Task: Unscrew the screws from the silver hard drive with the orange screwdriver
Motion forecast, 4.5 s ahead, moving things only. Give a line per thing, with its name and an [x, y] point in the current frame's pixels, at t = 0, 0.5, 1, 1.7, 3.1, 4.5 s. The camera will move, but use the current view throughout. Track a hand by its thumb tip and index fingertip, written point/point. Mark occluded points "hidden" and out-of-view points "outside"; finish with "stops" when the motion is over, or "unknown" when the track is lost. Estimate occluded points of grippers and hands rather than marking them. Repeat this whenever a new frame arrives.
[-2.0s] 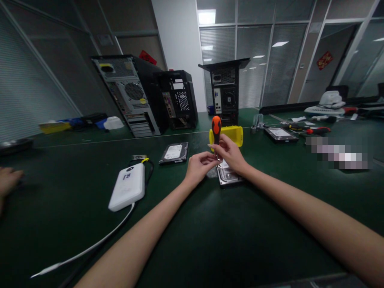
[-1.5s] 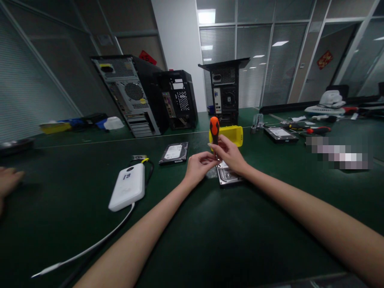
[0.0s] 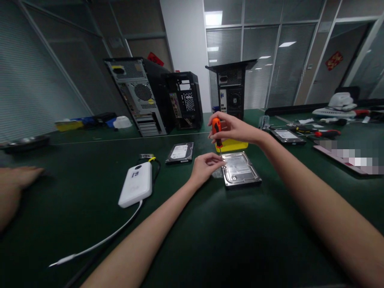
orange and black screwdriver: [218, 138] [219, 138] [220, 136] [223, 138] [226, 135] [225, 134]
left hand: [226, 164]/[223, 161] [227, 168]/[225, 161] [227, 167]/[226, 161] [227, 176]/[229, 160] [232, 186]/[229, 154] [226, 164]/[226, 162]
right hand: [215, 139]/[210, 126] [216, 139]/[211, 128] [213, 127]/[212, 127] [216, 122]/[211, 126] [218, 123]/[220, 124] [218, 123]/[216, 122]

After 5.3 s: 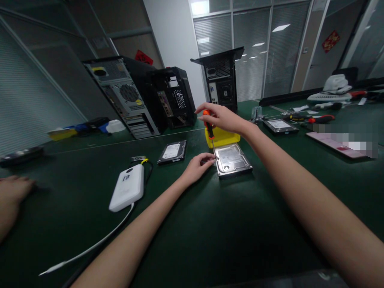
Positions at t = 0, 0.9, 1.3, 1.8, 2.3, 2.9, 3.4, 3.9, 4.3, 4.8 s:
right hand: [201, 119]/[197, 117] [200, 121]/[200, 120] [201, 115]/[194, 117] [198, 119]/[204, 121] [199, 116]/[202, 121] [200, 118]/[202, 119] [204, 114]/[195, 107] [202, 120]/[202, 121] [204, 114]/[199, 119] [200, 117]/[202, 121]

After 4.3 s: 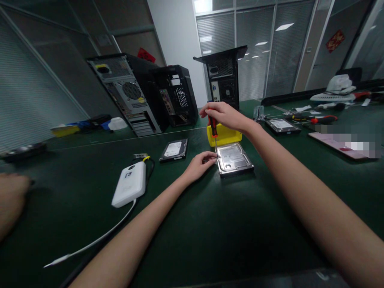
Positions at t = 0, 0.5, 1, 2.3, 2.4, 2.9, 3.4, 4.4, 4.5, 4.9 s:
right hand: [206, 112]/[201, 117] [202, 115]/[204, 119] [205, 111]/[201, 117] [200, 114]/[204, 119] [203, 113]/[204, 119] [199, 120]/[206, 120] [202, 119]/[201, 114] [201, 118]/[206, 119] [201, 117]/[207, 120] [204, 111]/[201, 116]

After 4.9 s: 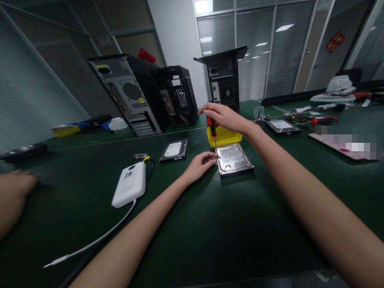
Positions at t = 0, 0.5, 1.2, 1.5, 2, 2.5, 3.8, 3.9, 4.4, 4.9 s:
right hand: [205, 111]/[201, 116] [203, 112]/[207, 119] [200, 115]/[204, 120] [202, 117]/[204, 118] [198, 118]/[207, 121] [201, 112]/[205, 119] [200, 113]/[200, 120] [202, 111]/[200, 120] [200, 113]/[201, 122] [198, 115]/[199, 120]

